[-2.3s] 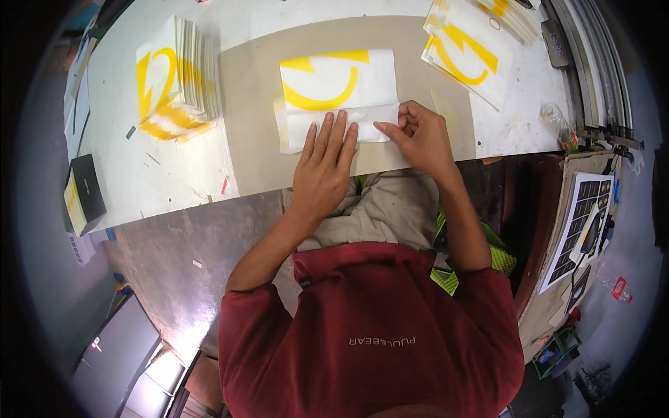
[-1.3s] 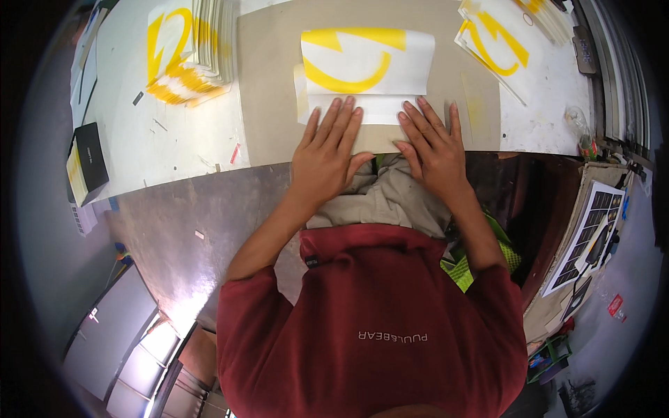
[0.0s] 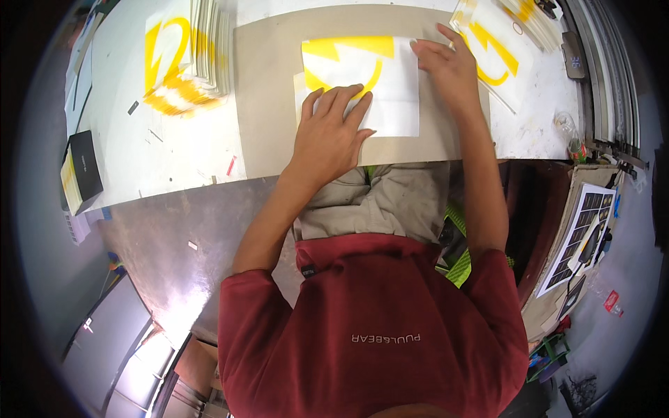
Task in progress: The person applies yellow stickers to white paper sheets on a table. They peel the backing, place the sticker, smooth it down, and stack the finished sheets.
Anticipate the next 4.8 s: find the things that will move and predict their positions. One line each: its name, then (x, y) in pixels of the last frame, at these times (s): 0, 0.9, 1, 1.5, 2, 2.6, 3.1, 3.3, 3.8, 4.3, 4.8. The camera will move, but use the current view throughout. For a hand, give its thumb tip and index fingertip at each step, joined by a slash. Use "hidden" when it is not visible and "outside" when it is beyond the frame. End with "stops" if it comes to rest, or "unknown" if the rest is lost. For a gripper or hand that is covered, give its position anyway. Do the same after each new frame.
white paper bag with yellow logo: (360, 87) (357, 86) (357, 85) (360, 90) (358, 102) stops
left hand: (367, 130)/(371, 97) (338, 140)/(329, 47) (338, 140)/(329, 47) (340, 126)/(347, 97) (346, 149)/(350, 124) (367, 160)/(352, 125) (354, 159)/(335, 121) (360, 159)/(338, 120) (387, 154)/(370, 114) (364, 125)/(355, 83) (365, 121)/(340, 65)
right hand: (418, 48)/(433, 27) (349, 87)/(354, 46) (395, 76)/(406, 40) (390, 123)/(387, 99) (385, 149)/(383, 129) (385, 148)/(382, 130) (359, 148)/(364, 119) (412, 145)/(421, 116) (370, 92)/(366, 67) (370, 74)/(379, 59) (432, 111)/(460, 92)

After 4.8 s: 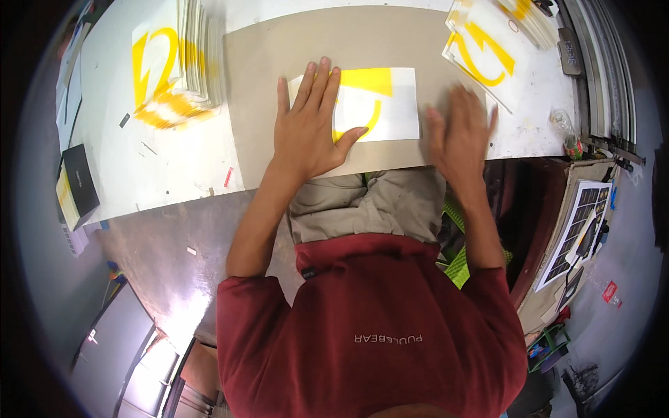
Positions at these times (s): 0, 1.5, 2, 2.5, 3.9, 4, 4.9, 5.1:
white paper bag with yellow logo: (354, 104) (377, 108) (362, 92) (361, 85) (355, 97) (309, 86) (161, 58) (159, 50)
white paper bag with yellow logo: (485, 54) (485, 54) (485, 54) (485, 54) (485, 54) (485, 54) (488, 53) (476, 70)
left hand: (362, 126)/(335, 69) (385, 76)/(386, 75) (363, 109)/(374, 81) (367, 128)/(381, 88) (330, 140)/(295, 99) (273, 99)/(230, 66) (181, 89)/(164, 73) (284, 98)/(282, 76)
right hand: (429, 113)/(457, 93) (377, 152)/(371, 139) (400, 174)/(393, 167) (382, 134)/(379, 121) (384, 132)/(388, 109) (385, 131)/(393, 105) (491, 95)/(491, 83) (476, 111)/(472, 103)

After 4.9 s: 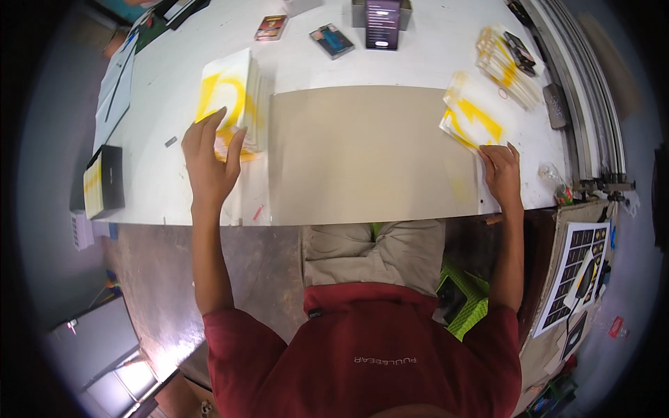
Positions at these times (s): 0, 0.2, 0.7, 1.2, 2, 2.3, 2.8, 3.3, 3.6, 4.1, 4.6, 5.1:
white paper bag with yellow logo: (478, 121) (464, 136) (390, 185) (383, 193) (387, 179) (381, 179) (383, 150) (382, 156) (381, 161) (377, 141) (374, 142) (374, 151)
left hand: (236, 131)/(225, 114) (315, 155)/(314, 138) (332, 170)/(354, 165) (322, 168)/(343, 167) (343, 174)/(335, 158) (349, 169)/(356, 169) (353, 161)/(361, 144) (342, 172)/(353, 171) (353, 185)/(359, 174) (347, 156)/(351, 155) (365, 183)/(372, 165) (362, 188)/(371, 177)
right hand: (483, 158)/(482, 148) (466, 171)/(462, 165) (426, 178)/(430, 166) (436, 197)/(439, 196) (424, 165)/(406, 158) (426, 151)/(407, 159) (431, 169)/(419, 151) (423, 146)/(414, 157) (423, 126)/(402, 123) (408, 161)/(410, 157) (403, 152)/(410, 155) (407, 186)/(407, 173)

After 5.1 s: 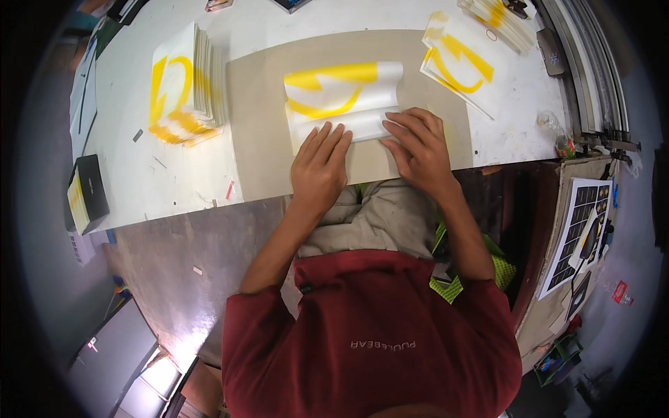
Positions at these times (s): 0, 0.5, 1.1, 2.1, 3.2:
left hand: (339, 148)/(347, 134) (349, 168)/(346, 141) (348, 177)/(330, 143) (354, 156)/(355, 124) (324, 170)/(310, 79)
right hand: (389, 141)/(387, 127) (384, 158)/(383, 141) (400, 162)/(403, 142) (379, 146)/(367, 115) (359, 165)/(338, 86)

